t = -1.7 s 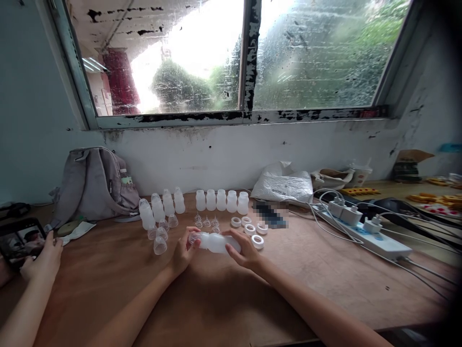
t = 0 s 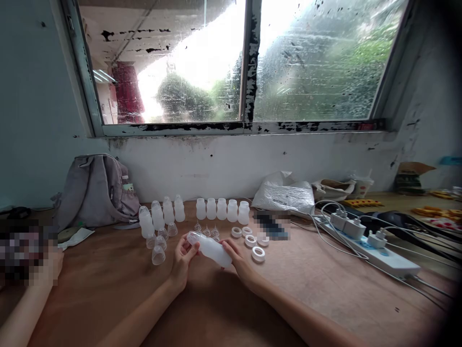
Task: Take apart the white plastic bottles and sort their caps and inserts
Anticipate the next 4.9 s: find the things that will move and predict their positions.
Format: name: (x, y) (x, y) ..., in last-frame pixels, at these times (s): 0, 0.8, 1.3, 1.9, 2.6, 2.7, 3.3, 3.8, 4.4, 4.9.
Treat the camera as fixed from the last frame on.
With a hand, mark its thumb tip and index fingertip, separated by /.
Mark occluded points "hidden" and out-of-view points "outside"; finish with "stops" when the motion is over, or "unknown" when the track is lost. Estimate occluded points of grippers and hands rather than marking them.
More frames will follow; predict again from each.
white baby bottle with clear cap: (211, 249) (209, 250) (195, 204) (191, 209) stops
white screw ring: (236, 232) (236, 232) (236, 232) (236, 232) (236, 232) (236, 232) (236, 232) (222, 238) (209, 247) (209, 248)
clear silicone nipple: (215, 238) (215, 238) (215, 238) (215, 238) (215, 238) (215, 238) (215, 237) (209, 249) stops
left hand: (199, 243)/(197, 235) (212, 233)/(211, 227) (197, 190)/(194, 187) (192, 197)/(190, 193) (194, 195)/(189, 187) (196, 199)/(193, 191) (220, 239)/(216, 236) (210, 251)/(211, 249) (211, 253)/(210, 237) (213, 255)/(208, 245)
right hand: (226, 241)/(220, 246) (211, 267)/(214, 254) (215, 261)/(214, 253) (215, 262)/(213, 254) (217, 262)/(212, 254) (216, 263)/(211, 254) (233, 238)/(234, 226) (226, 245)/(224, 246) (215, 256)/(213, 255) (216, 256)/(211, 249)

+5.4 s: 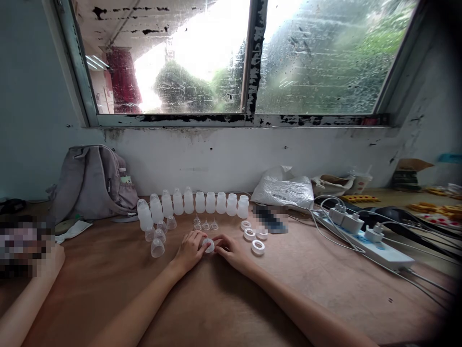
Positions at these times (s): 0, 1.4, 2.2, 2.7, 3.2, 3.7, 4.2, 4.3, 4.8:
white plastic bottle body: (200, 202) (200, 202) (200, 202) (200, 202) (199, 204) (219, 228) (219, 235) stops
white screw ring: (209, 246) (216, 249) (221, 244) (209, 240) (191, 228) (193, 230) (198, 228) (198, 229) (204, 235)
clear silicone nipple: (208, 247) (214, 250) (219, 242) (206, 237) (188, 228) (190, 230) (195, 228) (196, 229) (199, 235)
left hand: (209, 243)/(208, 239) (211, 255)/(212, 251) (215, 246)/(216, 247) (205, 234)/(206, 237) (186, 223)/(190, 230) (189, 225)/(192, 231) (193, 227)/(195, 230) (194, 227)/(196, 230) (199, 231)/(201, 232)
right hand: (217, 247)/(213, 242) (222, 250)/(220, 246) (226, 244)/(223, 239) (212, 241)/(205, 236) (201, 202)/(201, 197) (221, 221)/(223, 212) (216, 247)/(218, 223) (214, 246)/(215, 227) (216, 245)/(215, 230)

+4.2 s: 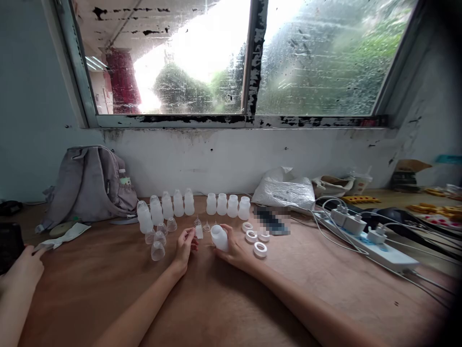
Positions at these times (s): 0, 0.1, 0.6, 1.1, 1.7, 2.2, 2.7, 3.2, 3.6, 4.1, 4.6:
white screw ring: (199, 231) (200, 232) (205, 238) (204, 238) (204, 239) (203, 236) (201, 241) (202, 239) (202, 238) (205, 237) (206, 238)
left hand: (195, 230)/(196, 232) (195, 230)/(197, 233) (200, 234)/(202, 235) (200, 232)/(199, 242) (199, 232)/(198, 243) (200, 233)/(200, 233) (197, 230)/(198, 242) (199, 232)/(198, 240) (197, 231)/(198, 240) (201, 234)/(201, 234) (199, 232)/(198, 232)
right hand: (218, 250)/(219, 226) (216, 249)/(217, 230) (218, 249)/(217, 232) (220, 247)/(215, 232) (216, 252)/(215, 234) (216, 250)/(215, 233) (214, 253)/(211, 234) (215, 251)/(212, 232) (216, 250)/(213, 230) (217, 250)/(215, 232) (218, 251)/(216, 233)

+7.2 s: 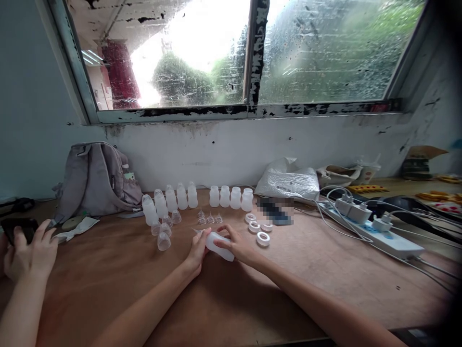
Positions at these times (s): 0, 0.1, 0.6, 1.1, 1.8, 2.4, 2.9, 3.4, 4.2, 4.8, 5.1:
white plastic bottle body: (221, 248) (222, 243) (227, 238) (224, 241) (219, 249) (221, 252) (213, 241) (211, 244) (204, 197) stops
white screw ring: (210, 239) (211, 234) (211, 226) (206, 238) (200, 249) (204, 253) (213, 227) (210, 229) (204, 189) stops
clear silicone nipple: hidden hidden (206, 222) (199, 236) (193, 249) (197, 253) (212, 220) (210, 221) hidden hidden hidden
clear dome cap: (164, 242) (164, 242) (164, 242) (176, 237) (190, 250) (195, 253) (212, 222) (209, 222) (203, 185) stops
right hand: (216, 239)/(218, 231) (218, 235)/(220, 229) (223, 227)/(224, 227) (220, 237)/(219, 234) (216, 253)/(212, 241) (222, 243)/(214, 245) (210, 255)/(210, 233) (210, 225)/(209, 213) (203, 184)/(204, 180) (226, 204)/(224, 203) (235, 214)/(233, 213)

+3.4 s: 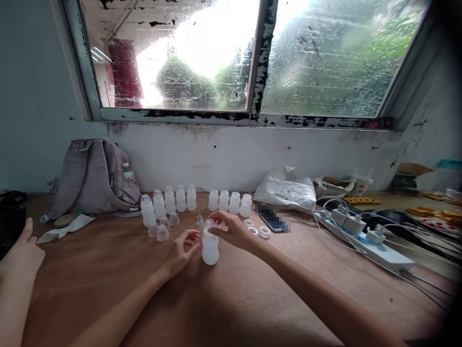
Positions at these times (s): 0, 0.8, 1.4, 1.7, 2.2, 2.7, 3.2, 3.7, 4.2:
white plastic bottle body: (210, 249) (203, 200) stops
white screw ring: (210, 233) (203, 192) stops
white screw ring: (253, 231) (253, 231) (253, 231) (253, 231) (253, 231) (248, 226) (224, 236) (214, 231) (211, 240)
clear silicone nipple: (200, 224) (200, 224) (200, 224) (200, 224) (200, 224) (200, 224) (203, 225) (211, 244) (209, 242)
clear dome cap: (210, 227) (203, 188) stops
left hand: (199, 244)/(199, 234) (171, 228)/(168, 216) (184, 234)/(185, 221) (184, 234)/(185, 225) (183, 235)/(187, 224) (191, 233)/(196, 225) (208, 223)/(205, 225) (199, 230)/(201, 226) (211, 240)/(211, 239)
right hand: (211, 230)/(210, 217) (202, 188)/(204, 184) (225, 209)/(224, 207) (234, 220)/(232, 218) (247, 233)/(248, 231) (247, 234)/(249, 229) (221, 240)/(219, 233) (216, 238)/(218, 225) (212, 247)/(210, 236)

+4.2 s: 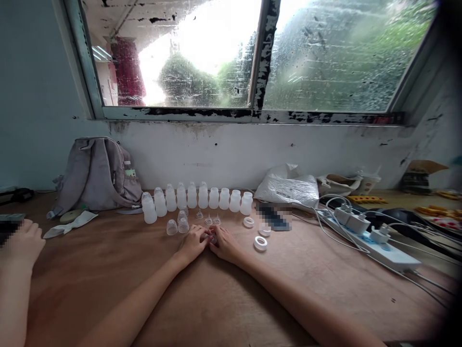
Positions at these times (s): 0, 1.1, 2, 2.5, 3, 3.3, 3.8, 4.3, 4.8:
white plastic bottle body: (214, 198) (214, 198) (214, 198) (214, 198) (214, 198) (214, 198) (214, 200) (215, 187) (209, 229)
white screw ring: (209, 236) (213, 235) (217, 239) (213, 243) (202, 233) (200, 233) (199, 230) (198, 221) (199, 227)
clear silicone nipple: (209, 239) (212, 237) (214, 239) (211, 243) (199, 232) (197, 233) (196, 231) (196, 222) (197, 226)
left hand: (210, 236)/(211, 236) (210, 232)/(213, 235) (213, 231)/(210, 228) (213, 234)/(213, 242) (200, 222)/(201, 233) (197, 222)/(198, 233) (195, 221)/(197, 233) (193, 216)/(197, 224) (200, 220)/(199, 226)
right hand: (212, 244)/(209, 233) (220, 236)/(216, 234) (221, 235)/(219, 232) (216, 242)/(214, 241) (214, 239)/(211, 232) (219, 198)/(218, 190) (213, 199)/(214, 196) (208, 183)/(216, 176) (203, 234)/(206, 220)

